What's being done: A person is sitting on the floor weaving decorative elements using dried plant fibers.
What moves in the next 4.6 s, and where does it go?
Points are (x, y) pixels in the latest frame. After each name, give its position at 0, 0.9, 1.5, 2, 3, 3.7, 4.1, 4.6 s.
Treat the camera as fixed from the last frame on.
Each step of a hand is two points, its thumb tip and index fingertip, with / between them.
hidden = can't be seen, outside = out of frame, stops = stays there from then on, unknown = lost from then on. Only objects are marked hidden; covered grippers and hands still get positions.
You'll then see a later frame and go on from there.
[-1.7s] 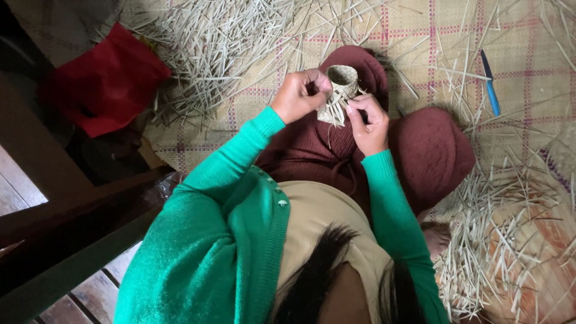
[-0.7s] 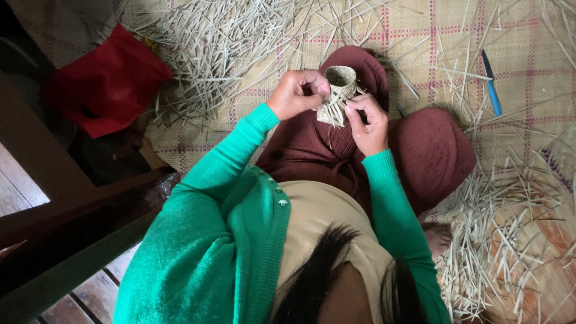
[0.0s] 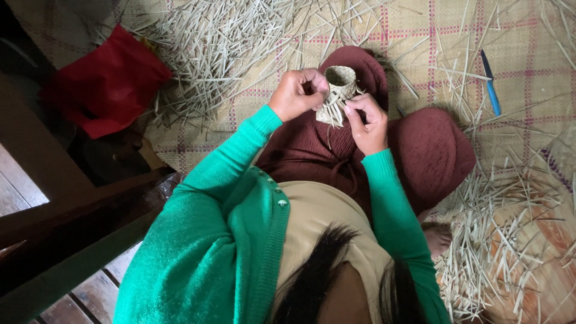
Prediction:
left hand: (323, 97)/(325, 93) (328, 92)/(331, 89) (326, 91)/(314, 82) (332, 87)/(324, 79) (326, 94)/(329, 86) (329, 106)/(329, 95) (331, 109)/(330, 91) (332, 109)/(328, 99)

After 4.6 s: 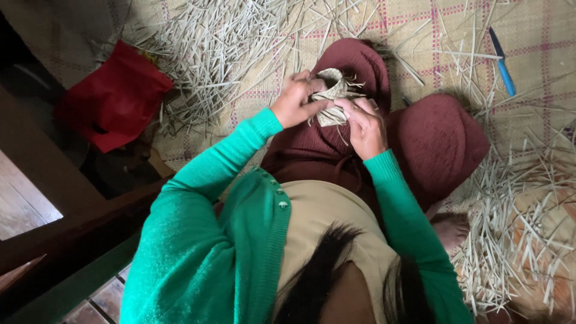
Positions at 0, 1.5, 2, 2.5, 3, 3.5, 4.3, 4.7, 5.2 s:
left hand: (328, 106)/(323, 96) (326, 102)/(322, 100) (330, 91)/(325, 87) (330, 87)/(327, 86) (328, 86)/(327, 75) (328, 91)/(327, 77) (342, 95)/(338, 85) (330, 91)/(331, 84) (337, 104)/(330, 96)
right hand: (347, 109)/(333, 101) (356, 109)/(343, 96) (354, 108)/(345, 92) (352, 107)/(342, 92) (354, 110)/(341, 93) (358, 115)/(342, 98) (363, 119)/(344, 97) (366, 123)/(348, 101) (368, 123)/(351, 102)

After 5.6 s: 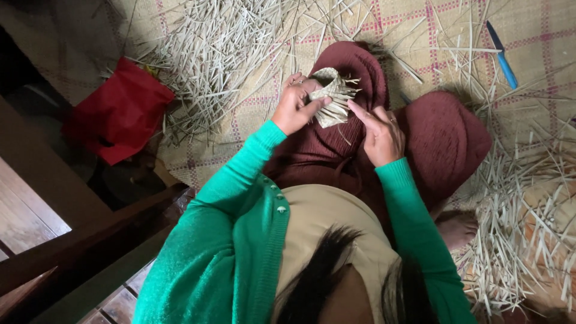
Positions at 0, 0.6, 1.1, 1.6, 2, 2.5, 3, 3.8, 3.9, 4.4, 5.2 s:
black-handled awl: hidden hidden (362, 110) (359, 112) (358, 111) (359, 109) (353, 103) (357, 102) stops
left hand: (330, 104)/(323, 100) (314, 96)/(307, 100) (329, 109)/(332, 98) (329, 106)/(330, 93) (333, 104)/(331, 93) (333, 104)/(330, 94) (332, 105)/(330, 95) (327, 102)/(325, 96) (328, 102)/(325, 97) (322, 101)/(323, 100) (324, 92)/(325, 94)
right hand: (368, 123)/(348, 105) (378, 117)/(364, 97) (337, 111)/(348, 107) (337, 115)/(349, 111) (338, 113)/(346, 112) (344, 112)/(347, 111) (343, 106)/(346, 107) (344, 104)/(345, 105) (344, 103)/(345, 105) (346, 99)/(350, 99) (345, 98)/(348, 100)

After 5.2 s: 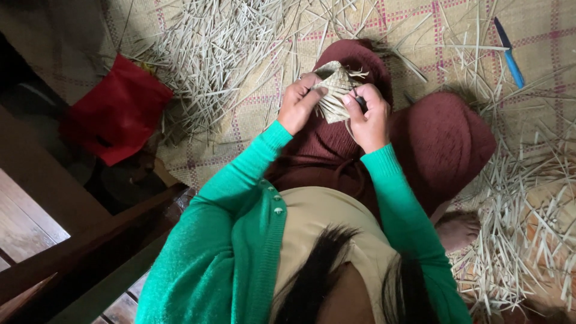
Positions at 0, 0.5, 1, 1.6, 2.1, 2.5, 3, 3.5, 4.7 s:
small woven straw basket: (335, 92) (335, 94) (335, 93) (336, 95) (344, 94) (352, 99) (353, 109) (346, 104) (339, 110)
left hand: (324, 92)/(325, 93) (323, 99)/(323, 97) (320, 93)/(322, 94) (327, 91)/(327, 92) (333, 87)/(334, 92) (331, 96)/(341, 91) (341, 102)/(343, 101) (337, 103)/(339, 95) (339, 104)/(342, 94)
right hand: (345, 97)/(348, 99) (346, 98)/(349, 99) (346, 98)/(348, 98) (364, 102)/(360, 99) (467, 209)/(472, 207) (509, 226)/(510, 238) (550, 173)/(545, 179) (352, 119)/(360, 114) (364, 129)/(349, 109)

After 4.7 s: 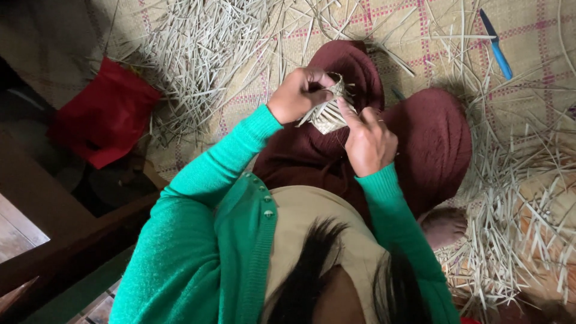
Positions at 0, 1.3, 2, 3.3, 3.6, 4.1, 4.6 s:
small woven straw basket: (330, 105) (323, 105) (322, 107) (325, 99) stops
left hand: (331, 98)/(333, 88) (321, 92)/(332, 79) (319, 95)/(328, 86) (313, 94)/(314, 90) (319, 85)/(316, 78) (308, 92)/(308, 90) (312, 94)/(313, 91)
right hand: (356, 124)/(340, 104) (346, 113)/(332, 103) (334, 111)/(330, 108) stops

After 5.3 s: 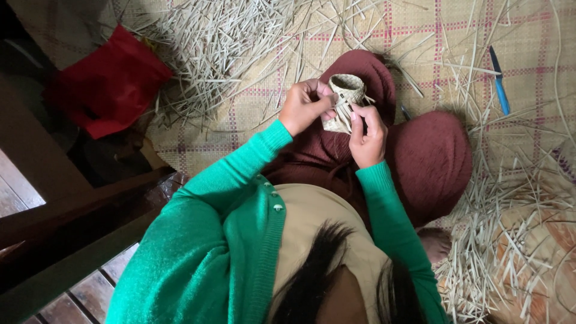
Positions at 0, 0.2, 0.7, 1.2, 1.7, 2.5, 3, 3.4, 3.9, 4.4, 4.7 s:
left hand: (334, 100)/(331, 99) (335, 100)/(333, 98) (334, 103)/(333, 99) (330, 104)/(332, 99) (331, 105)/(332, 99) (342, 97)/(335, 95) (336, 103)/(336, 93) (338, 101)/(341, 89) (335, 104)/(341, 94) (347, 101)/(337, 90) (348, 102)/(345, 98)
right hand: (354, 113)/(351, 108) (355, 114)/(352, 108) (353, 115)/(350, 112) (352, 116)/(349, 113) (351, 116)/(348, 112) (352, 113)/(347, 112) (355, 114)/(348, 111) (358, 116)/(349, 110) (359, 120)/(350, 112) (363, 120)/(356, 110) (363, 122)/(357, 111)

